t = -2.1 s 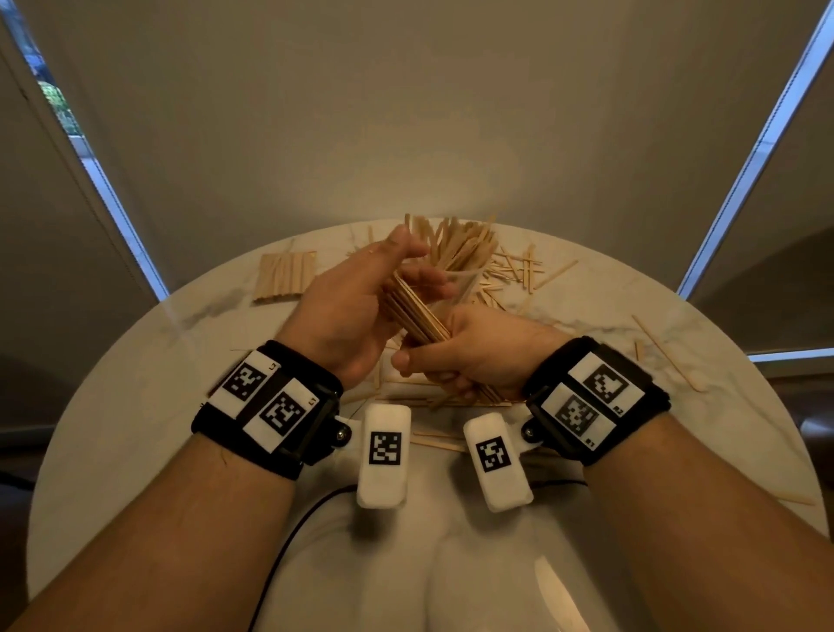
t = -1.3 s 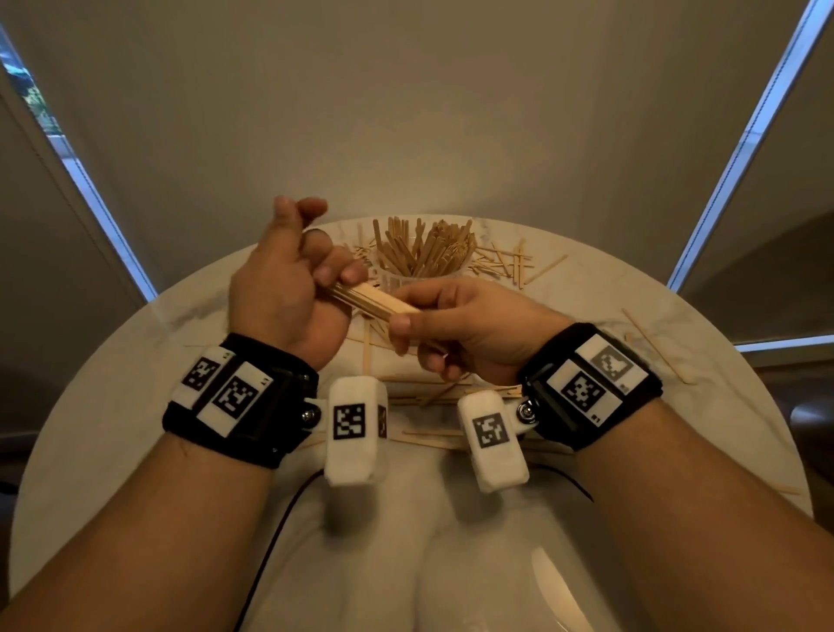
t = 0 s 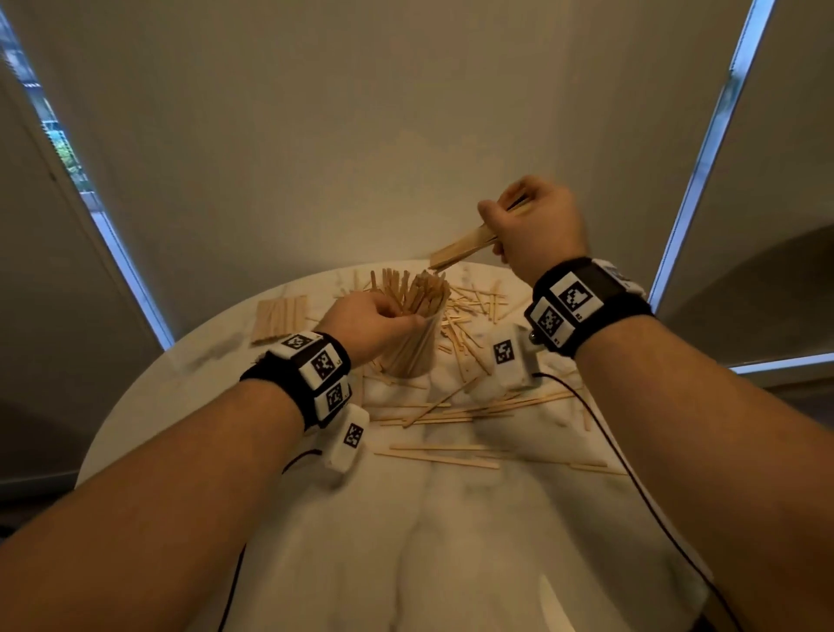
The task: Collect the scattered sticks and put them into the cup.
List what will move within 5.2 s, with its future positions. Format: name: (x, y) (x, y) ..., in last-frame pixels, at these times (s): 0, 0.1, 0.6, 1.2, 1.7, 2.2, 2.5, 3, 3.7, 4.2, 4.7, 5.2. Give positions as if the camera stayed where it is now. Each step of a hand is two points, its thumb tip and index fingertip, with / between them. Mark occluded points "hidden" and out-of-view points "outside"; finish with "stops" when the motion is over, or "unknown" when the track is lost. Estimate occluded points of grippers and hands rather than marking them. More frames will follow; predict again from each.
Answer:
bundle of wooden sticks: (480, 237) (485, 244) (446, 258) (417, 293) hidden hidden hidden hidden hidden hidden hidden hidden
left hand: (423, 313)/(404, 328) (425, 323)/(397, 324) (435, 320)/(403, 282) (426, 328)/(383, 268) (424, 330)/(394, 290) (414, 340)/(407, 305) (362, 339)/(359, 284) (362, 370)/(368, 343) (351, 434)/(367, 382) (324, 432)/(348, 420) (346, 414)/(374, 402) (384, 444)/(379, 425)
right hand: (483, 199)/(497, 206) (490, 204)/(503, 207) (450, 212)/(456, 210) (419, 261)/(411, 213) (405, 270)/(398, 247) (387, 295)/(391, 267) (444, 227)/(439, 219) (456, 350)/(443, 336) (465, 422)/(454, 362) (547, 423)/(519, 392) (481, 398)/(457, 389) (450, 445)/(461, 422)

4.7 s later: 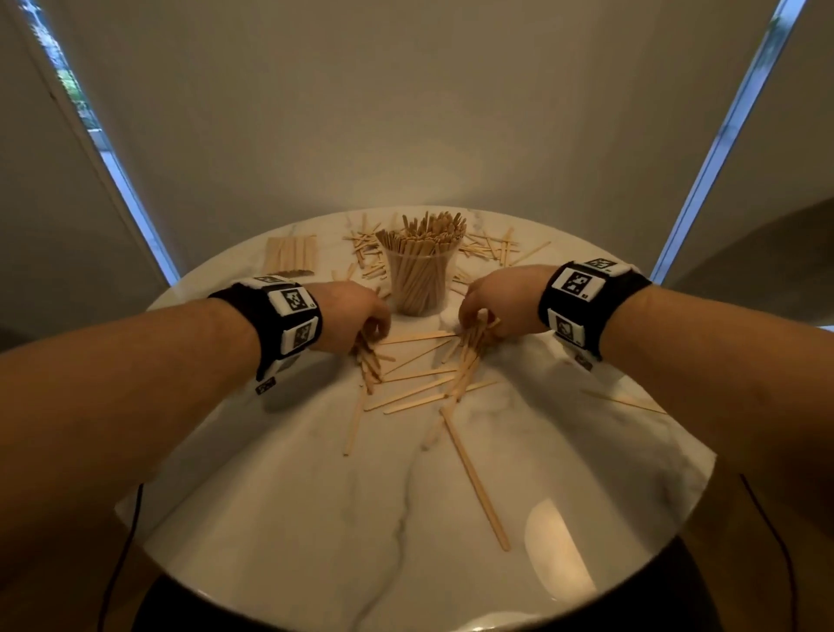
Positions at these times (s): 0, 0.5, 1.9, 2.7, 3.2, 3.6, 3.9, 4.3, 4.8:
bundle of wooden sticks: (420, 365) (422, 370) (411, 364) (418, 336) (421, 286) (480, 190) (455, 202) (453, 205) (483, 195)
left hand: (357, 344)/(384, 335) (393, 371)/(389, 354) (394, 378)/(395, 348) (387, 344)/(399, 337) (396, 301)/(386, 311) (412, 236)/(403, 263) (439, 254)/(437, 266) (444, 254)/(443, 272) (420, 268)/(431, 277)
right hand: (489, 335)/(466, 326) (458, 375)/(469, 355) (448, 368)/(439, 352) (457, 353)/(440, 335) (441, 298)/(467, 297) (460, 200)/(455, 212) (446, 226)/(434, 216) (419, 209)/(422, 239) (483, 162)/(468, 182)

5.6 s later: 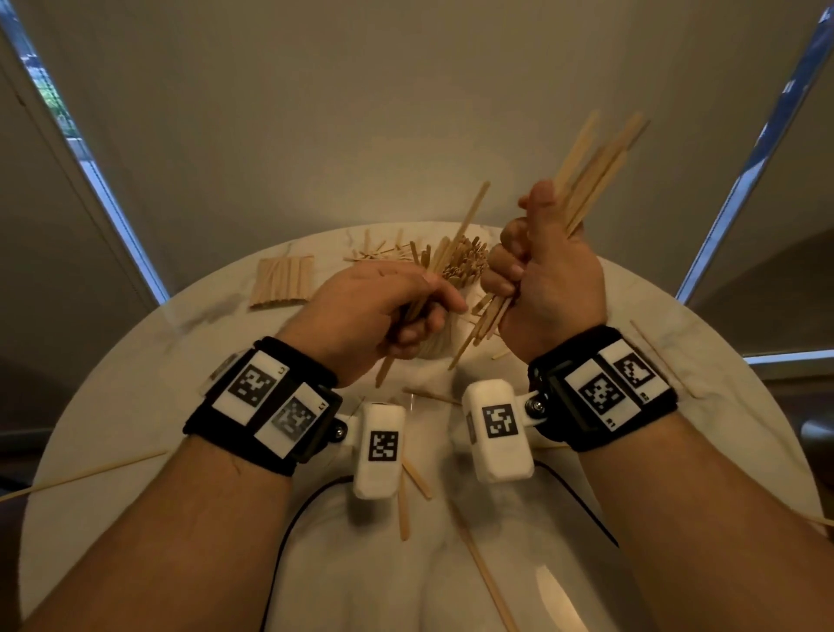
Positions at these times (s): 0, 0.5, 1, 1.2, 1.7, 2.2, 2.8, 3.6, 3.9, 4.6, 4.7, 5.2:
bundle of wooden sticks: (550, 235) (504, 247) (549, 232) (560, 229) (550, 231) (537, 225) (478, 265) (425, 340) (436, 326) (514, 268) (483, 273) (427, 338)
left hand: (432, 277)/(459, 306) (443, 272)/(460, 323) (454, 336)/(456, 330) (469, 330)/(454, 331) (477, 320)/(475, 357) (470, 337)/(480, 349) (448, 353)/(483, 337) (356, 191)/(421, 204) (393, 231)/(421, 197) (425, 300)/(456, 347) (426, 290)/(470, 331) (425, 220)/(451, 243)
right hand: (539, 186)/(516, 210) (463, 222)/(448, 260) (529, 194)/(499, 223) (545, 188)/(513, 216) (526, 180)/(520, 246) (523, 178)/(513, 250) (432, 251)/(439, 259) (384, 377)/(403, 375) (389, 345)/(403, 348) (483, 199)/(482, 274) (435, 231)/(458, 286) (377, 373)/(405, 378)

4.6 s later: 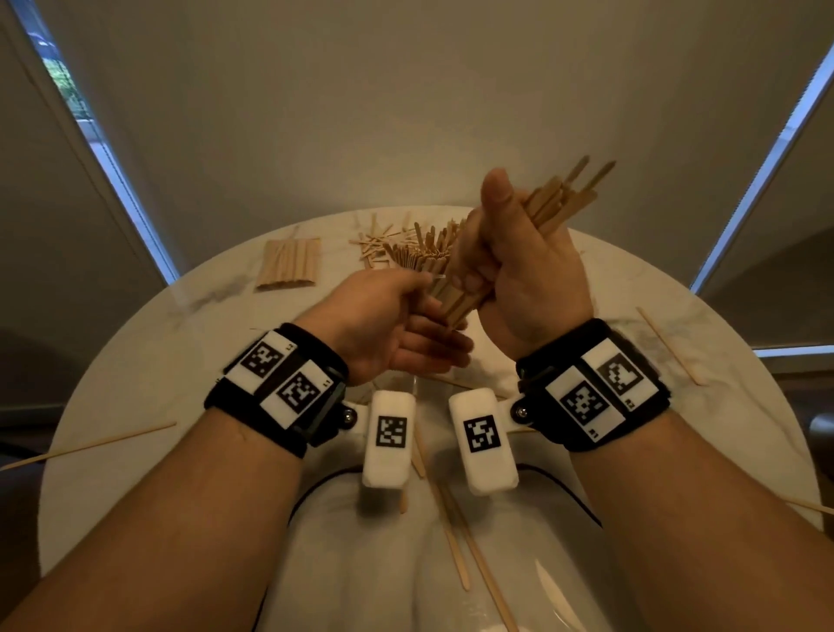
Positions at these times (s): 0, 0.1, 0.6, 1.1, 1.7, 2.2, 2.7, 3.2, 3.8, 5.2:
clear plastic cup of sticks: (426, 263) (426, 263) (426, 263) (426, 263) (426, 263) (445, 289) (439, 293) (435, 296) (435, 299) (626, 270)
bundle of wooden sticks: (515, 248) (485, 254) (427, 317) (412, 276) (488, 170) (489, 188) (460, 230) hidden hidden hidden
left hand: (427, 281)/(458, 329) (428, 271)/(472, 312) (426, 198)/(452, 222) (345, 181)/(381, 192) (446, 148)/(454, 193) (460, 274)/(451, 227) (458, 273)/(431, 195) (445, 278)/(441, 255) (436, 293)/(415, 238) (463, 420)/(472, 411)
right hand: (484, 177)/(483, 254) (437, 209)/(459, 265) (377, 351)/(406, 357) (398, 289)/(394, 295) (486, 88)/(512, 130) (460, 108)/(489, 122) (459, 153)/(459, 191) (432, 227)/(430, 200) (448, 298)/(442, 267) (684, 238)/(683, 238)

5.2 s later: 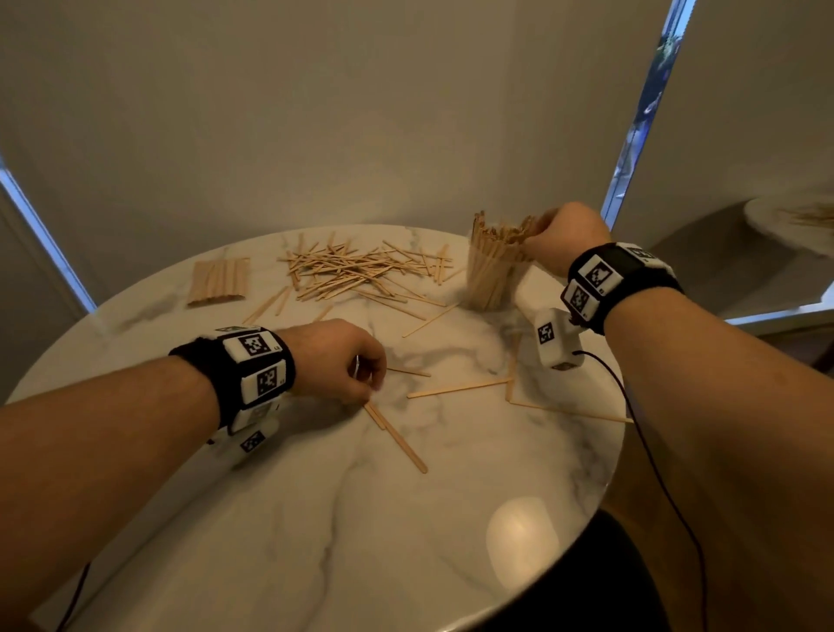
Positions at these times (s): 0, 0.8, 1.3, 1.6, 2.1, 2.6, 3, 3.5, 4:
bundle of wooden sticks: hidden hidden hidden hidden hidden hidden hidden (314, 290) (326, 342)
left hand: (374, 392)/(382, 385) (431, 432)/(452, 404) (482, 440)/(510, 389) (489, 445)/(517, 398) (482, 423)/(493, 388) (334, 377)/(343, 354) (234, 392)/(256, 326) (287, 347)/(296, 295) (258, 399)/(298, 340)
right hand: (532, 241)/(533, 241) (535, 331)/(535, 326) (508, 378)/(525, 371) (523, 353)/(519, 343) (551, 419)/(498, 379) (440, 380)/(432, 367) (356, 315)/(372, 292) (353, 301)/(333, 283) (337, 339)/(338, 297)

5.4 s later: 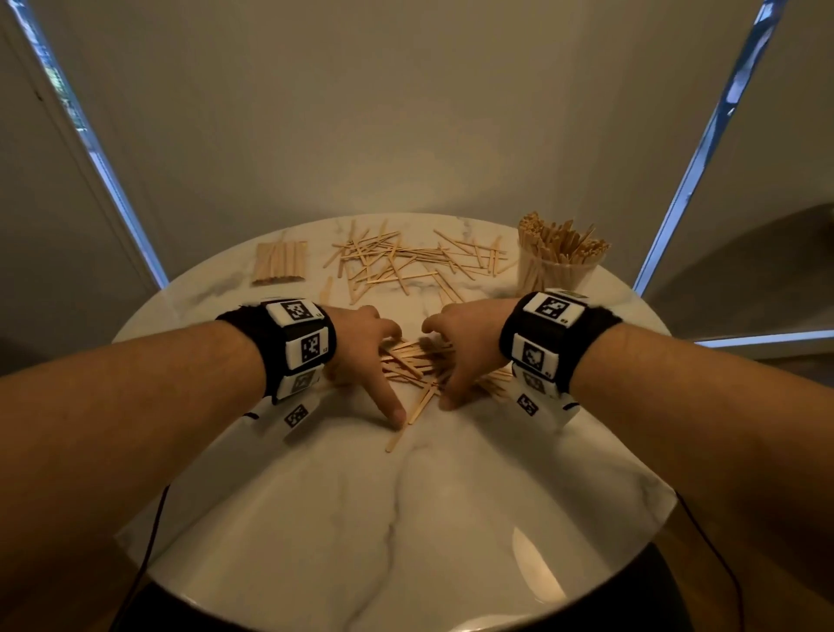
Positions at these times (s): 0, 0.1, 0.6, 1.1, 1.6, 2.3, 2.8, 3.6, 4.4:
bundle of wooden sticks: (414, 362) (413, 363) (403, 352) (406, 339) (411, 285) (483, 197) (462, 210) (454, 229) (508, 211)
small bunch of wooden sticks: hidden hidden hidden hidden hidden (384, 226) (401, 267) (417, 261) (350, 256)
left hand: (402, 416)/(396, 337) (393, 419)/(393, 338) (399, 393)/(386, 323) (390, 340)/(377, 341) (400, 287)/(381, 297) (378, 225)/(388, 251) (401, 255)/(418, 279) (414, 263)/(421, 285) (347, 263)/(353, 268)
right hand: (438, 406)/(426, 332) (441, 391)/(428, 340) (430, 363)/(423, 337) (441, 348)/(434, 339) (405, 315)/(422, 291) (476, 154)/(465, 202) (448, 180)/(438, 210) (427, 206)/(411, 235) (508, 178)/(480, 198)

